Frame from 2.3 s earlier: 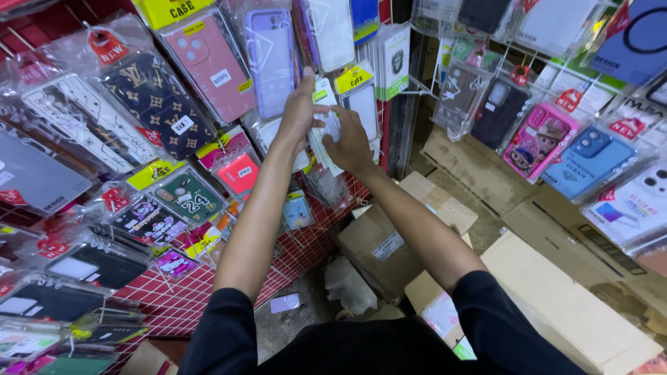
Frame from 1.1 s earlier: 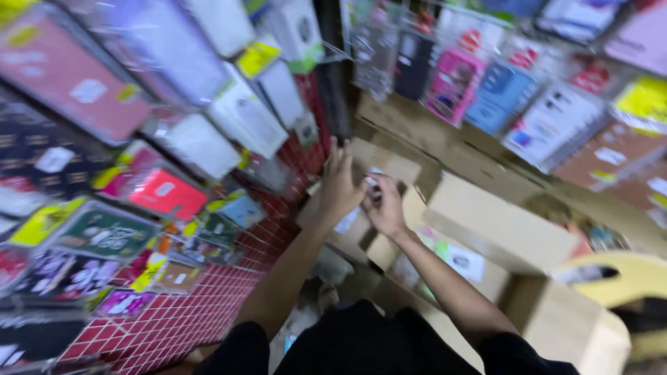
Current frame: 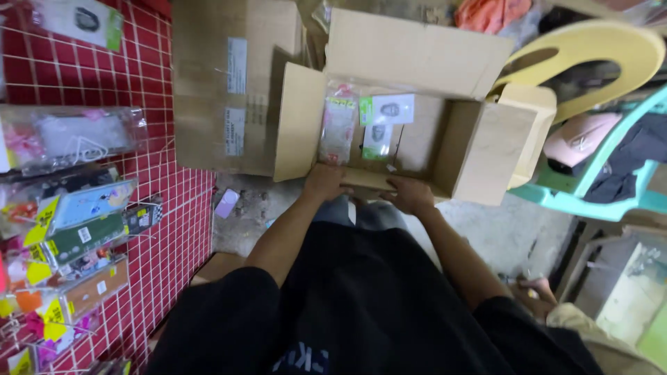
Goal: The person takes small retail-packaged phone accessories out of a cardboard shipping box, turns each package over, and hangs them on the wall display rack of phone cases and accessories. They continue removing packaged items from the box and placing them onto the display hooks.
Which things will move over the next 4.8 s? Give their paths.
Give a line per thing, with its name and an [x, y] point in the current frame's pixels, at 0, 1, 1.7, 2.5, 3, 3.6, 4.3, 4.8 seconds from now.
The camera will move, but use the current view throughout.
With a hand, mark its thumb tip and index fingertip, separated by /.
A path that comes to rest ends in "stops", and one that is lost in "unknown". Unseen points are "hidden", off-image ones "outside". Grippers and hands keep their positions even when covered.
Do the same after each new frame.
white and green screen protector pack: [377, 139] [377, 139] [369, 132] [374, 144] [349, 146] [292, 152] [147, 167] [43, 234]
left hand: [352, 194]/[341, 179] [364, 191]/[366, 159] [374, 144]/[365, 137] [366, 163]/[359, 161] [338, 178]/[335, 177] [269, 213]/[268, 211] [147, 346]/[100, 324] outside
right hand: [379, 195]/[388, 180] [370, 190]/[369, 163] [369, 154]/[373, 140] [389, 161]/[385, 154] [369, 178]/[368, 173] [315, 209]/[311, 204] [199, 274]/[171, 234] outside/[44, 352]

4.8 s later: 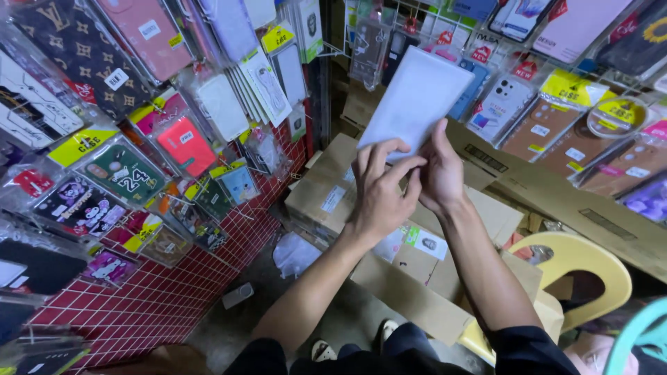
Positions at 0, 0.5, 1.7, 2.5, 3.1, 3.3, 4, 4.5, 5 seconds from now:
white and green screen protector pack: [415, 105] [426, 63] [424, 48] [320, 25] [319, 28] [321, 30] [321, 39] [321, 39] hidden
left hand: [416, 173]/[422, 160] [419, 108]/[414, 98] [420, 84]/[401, 52] [323, 60]/[304, 33] [331, 60]/[305, 37] [335, 67]/[310, 44] [403, 187]/[392, 159] [407, 283]/[408, 261] [393, 296]/[391, 287]
right hand: [449, 123]/[407, 118] [449, 118]/[442, 90] [436, 98]/[442, 58] [335, 58]/[326, 20] [337, 60]/[327, 24] [337, 63]/[328, 29] [403, 173]/[396, 160] [430, 282]/[429, 277] [444, 322]/[447, 316]

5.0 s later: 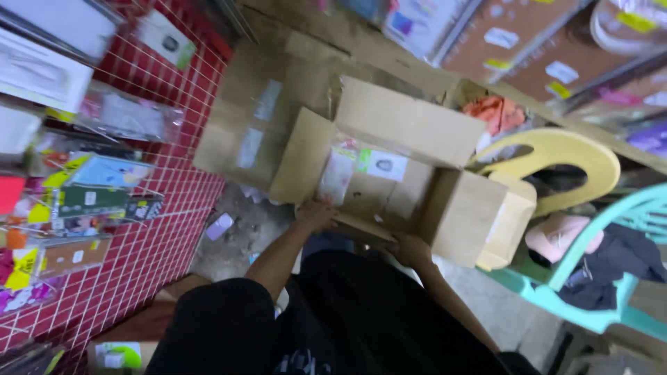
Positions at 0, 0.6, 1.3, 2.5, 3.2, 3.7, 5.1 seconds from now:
white and green screen protector pack: [381, 164] [381, 164] [381, 164] [377, 163] [378, 175] [363, 201] [382, 210]
left hand: [335, 226]/[335, 215] [332, 224]/[334, 214] [337, 228]/[335, 211] [337, 207]/[336, 204] [335, 209]/[336, 206] [339, 204]/[337, 197] [376, 241]/[375, 238]
right hand: [385, 244]/[391, 233] [375, 240]/[390, 231] [375, 238]/[390, 227] [392, 188]/[390, 168] [396, 193]/[397, 177] [372, 221]/[382, 202] [410, 189]/[407, 191]

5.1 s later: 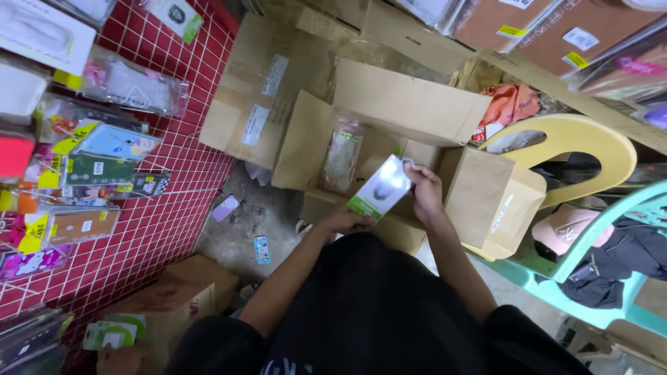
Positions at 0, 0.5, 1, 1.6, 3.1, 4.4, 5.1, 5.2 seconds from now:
white and green screen protector pack: [380, 190] [335, 205] [295, 233] [256, 228] [262, 166] [210, 85] outside outside
left hand: [372, 220]/[373, 218] [331, 232]/[341, 229] [276, 218]/[314, 241] [260, 255]/[264, 223] [261, 181]/[269, 169] [204, 112]/[210, 98] outside outside
right hand: [408, 165]/[405, 167] [370, 173]/[361, 181] [335, 196]/[327, 205] [252, 232]/[261, 214] [255, 184]/[254, 158] [226, 128]/[213, 95] outside outside

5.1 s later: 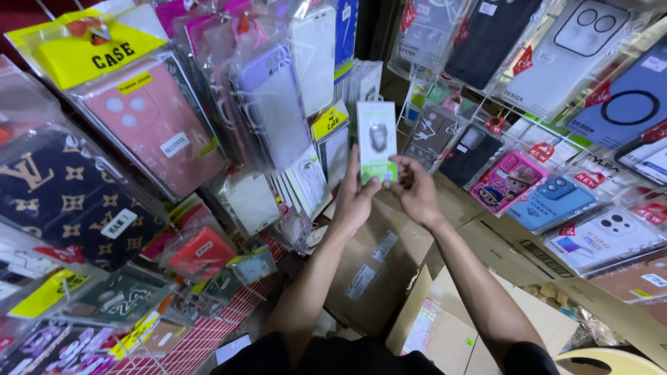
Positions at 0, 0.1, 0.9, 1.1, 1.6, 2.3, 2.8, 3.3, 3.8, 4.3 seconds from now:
white and green screen protector pack: [377, 142] [379, 129] [375, 106] [375, 103] [359, 92] stops
left hand: [376, 179]/[357, 146] [379, 167]/[358, 133] [377, 141]/[357, 112] [380, 149]/[357, 124] [388, 175]/[369, 156] [395, 273]/[387, 251] [417, 362]/[413, 344] outside outside outside
right hand: [386, 184]/[392, 159] [386, 172]/[393, 146] [379, 142]/[384, 119] [380, 145]/[384, 118] [387, 167]/[391, 148] [432, 278]/[426, 265] outside/[438, 371] outside outside outside

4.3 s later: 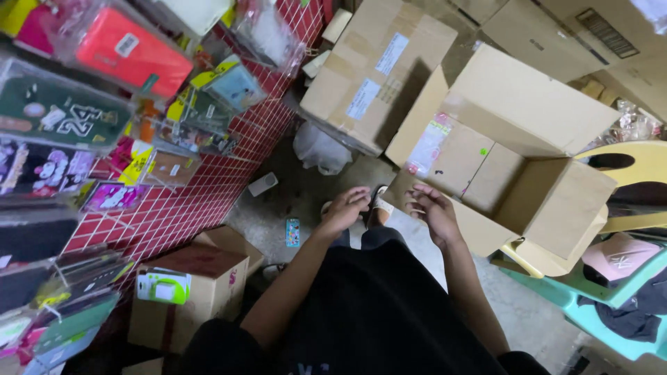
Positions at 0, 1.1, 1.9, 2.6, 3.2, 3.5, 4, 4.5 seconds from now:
left hand: [368, 198]/[369, 189] [258, 166]/[260, 153] [240, 90]/[245, 79] outside outside outside outside outside
right hand: [420, 195]/[415, 188] [319, 158]/[315, 149] [297, 50]/[289, 36] outside outside outside outside outside

